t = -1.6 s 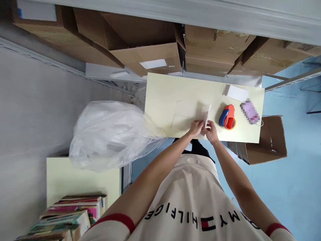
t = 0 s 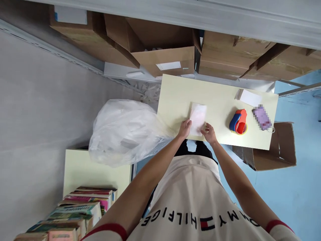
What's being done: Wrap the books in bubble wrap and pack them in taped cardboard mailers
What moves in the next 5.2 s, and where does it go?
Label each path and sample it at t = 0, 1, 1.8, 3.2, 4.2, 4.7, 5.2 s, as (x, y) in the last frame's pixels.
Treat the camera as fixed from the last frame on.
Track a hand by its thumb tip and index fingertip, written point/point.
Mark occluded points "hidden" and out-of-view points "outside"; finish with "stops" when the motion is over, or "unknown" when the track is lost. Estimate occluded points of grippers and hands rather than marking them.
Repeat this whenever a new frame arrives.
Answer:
small pink book: (197, 120) (169, 87) (170, 90) stops
bubble wrap sheet: (197, 119) (168, 86) (170, 90) stops
left hand: (191, 120)/(191, 124) (164, 97)/(166, 96) (168, 113)/(165, 108) outside unknown
right hand: (200, 130)/(204, 123) (174, 105)/(175, 98) (182, 114)/(184, 108) outside outside outside outside/(119, 238)

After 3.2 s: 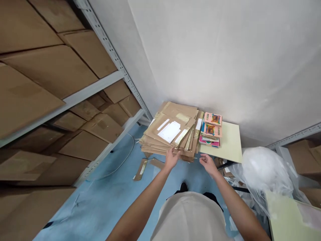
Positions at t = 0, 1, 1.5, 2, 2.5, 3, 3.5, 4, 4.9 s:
small cardboard mailer with white label: (171, 130) (170, 128) (176, 137) (219, 161) outside outside outside outside outside
right hand: (198, 158)/(199, 155) (183, 123)/(184, 117) (197, 139)/(198, 135) (241, 180)/(244, 176) outside outside outside outside outside

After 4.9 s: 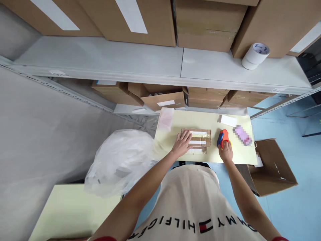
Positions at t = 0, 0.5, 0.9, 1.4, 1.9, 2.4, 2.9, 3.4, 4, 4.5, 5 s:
small cardboard mailer with white label: (196, 141) (195, 145) (195, 148) (192, 150) (192, 150) (192, 150) (194, 148) (196, 148) (199, 143) (193, 141) (192, 141)
orange and blue tape dispenser: (223, 139) (221, 134) (204, 138) (206, 139) (211, 140) (212, 143) (213, 143) (214, 144) (222, 143) (220, 141) (218, 142)
left hand: (191, 146)/(192, 134) (191, 149)/(193, 138) (191, 149)/(193, 140) (193, 133)/(192, 136) (179, 134)/(179, 138) (177, 141)/(179, 143) (180, 141)/(178, 137) (195, 157)/(197, 133) (196, 153)/(197, 133) (207, 152)/(205, 135) (206, 153)/(208, 143)
right hand: (218, 144)/(219, 141) (225, 139)/(227, 137) (209, 132)/(212, 134) (211, 134)/(214, 136) (214, 138)/(215, 138) (215, 140)/(216, 141) (216, 140)/(217, 141) (216, 142)/(216, 142) (225, 141)/(231, 144) (222, 141)/(229, 142) (216, 141)/(223, 143)

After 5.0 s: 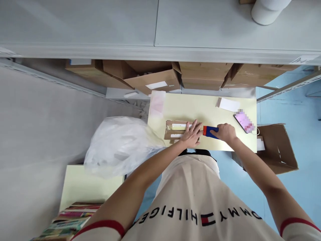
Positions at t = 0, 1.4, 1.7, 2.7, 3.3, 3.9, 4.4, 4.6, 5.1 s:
small cardboard mailer with white label: (182, 131) (180, 133) (184, 130) (187, 130) (188, 128) (189, 124) (192, 124) (192, 123) (188, 122)
orange and blue tape dispenser: (213, 132) (224, 130) stops
left hand: (199, 142)/(203, 131) (161, 128)/(172, 124) (171, 120)/(179, 123) (177, 132)/(179, 128) (179, 140)/(175, 121) (172, 134)/(171, 124) (157, 112)/(154, 109) (159, 114)/(155, 110) (144, 110)/(145, 105)
right hand: (211, 130)/(218, 132) (195, 133)/(201, 123) (201, 125)/(203, 122) (201, 133)/(202, 129) (200, 141)/(204, 117) (199, 137)/(208, 127) (199, 140)/(209, 130) (198, 139)/(209, 129) (197, 136)/(206, 125)

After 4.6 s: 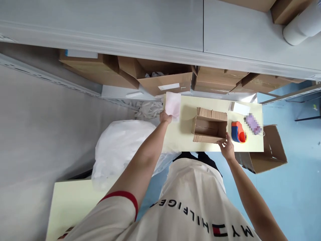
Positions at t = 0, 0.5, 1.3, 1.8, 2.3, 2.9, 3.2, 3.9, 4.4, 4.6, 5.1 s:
small pink book: (173, 106) (179, 105) (212, 126) (212, 126) (207, 126) hidden hidden hidden hidden hidden hidden
bubble wrap sheet: (173, 106) (179, 105) (212, 126) (212, 126) (207, 126) hidden hidden hidden hidden hidden hidden
small cardboard mailer with white label: (211, 126) (209, 124) (208, 125) (209, 125) (210, 126) (210, 126) (211, 126) (208, 130) (210, 134) stops
orange and blue tape dispenser: (238, 132) (238, 132) (238, 132) (238, 132) (238, 132) (238, 132) (237, 130) (225, 128) (223, 128) (222, 129) (228, 130)
left hand: (171, 116)/(166, 112) (166, 113)/(165, 108) (200, 124)/(203, 122) (202, 124)/(205, 120) (197, 139)/(189, 124) (199, 131)/(202, 121) (203, 133)/(202, 122) (200, 138)/(202, 127) (210, 123)/(210, 123) (206, 125)/(205, 125) (188, 125)/(188, 126)
right hand: (219, 140)/(226, 131) (218, 138)/(223, 127) (218, 136)/(221, 125) (218, 136)/(221, 126) (227, 111)/(224, 106) (222, 127)/(220, 122) (233, 136)/(235, 135) (230, 121)/(235, 128) (228, 123)/(233, 128) (227, 125)/(233, 129) (231, 125)/(239, 130)

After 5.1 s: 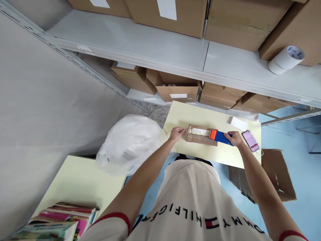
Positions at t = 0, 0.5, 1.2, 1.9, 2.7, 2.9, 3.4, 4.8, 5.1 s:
small cardboard mailer with white label: (202, 135) (203, 136) (205, 136) (204, 134) (202, 135) (204, 135) (201, 136) (205, 131) (215, 128)
orange and blue tape dispenser: (221, 137) (222, 137) (226, 137) (231, 137) (229, 138) (234, 138) (235, 144) stops
left hand: (186, 129)/(186, 130) (187, 134)/(183, 129) (198, 144)/(201, 127) (216, 147)/(215, 131) (217, 151)/(218, 136) (207, 141)/(206, 127) (188, 135)/(186, 129) (190, 131)/(186, 119) (213, 129)/(215, 125)
right hand: (223, 132)/(231, 139) (223, 133)/(231, 140) (227, 134)/(233, 140) (230, 136)/(235, 141) (226, 139)/(229, 141) (234, 145)/(234, 144) (229, 150)/(235, 142) (219, 142)/(223, 137) (229, 150)/(231, 149)

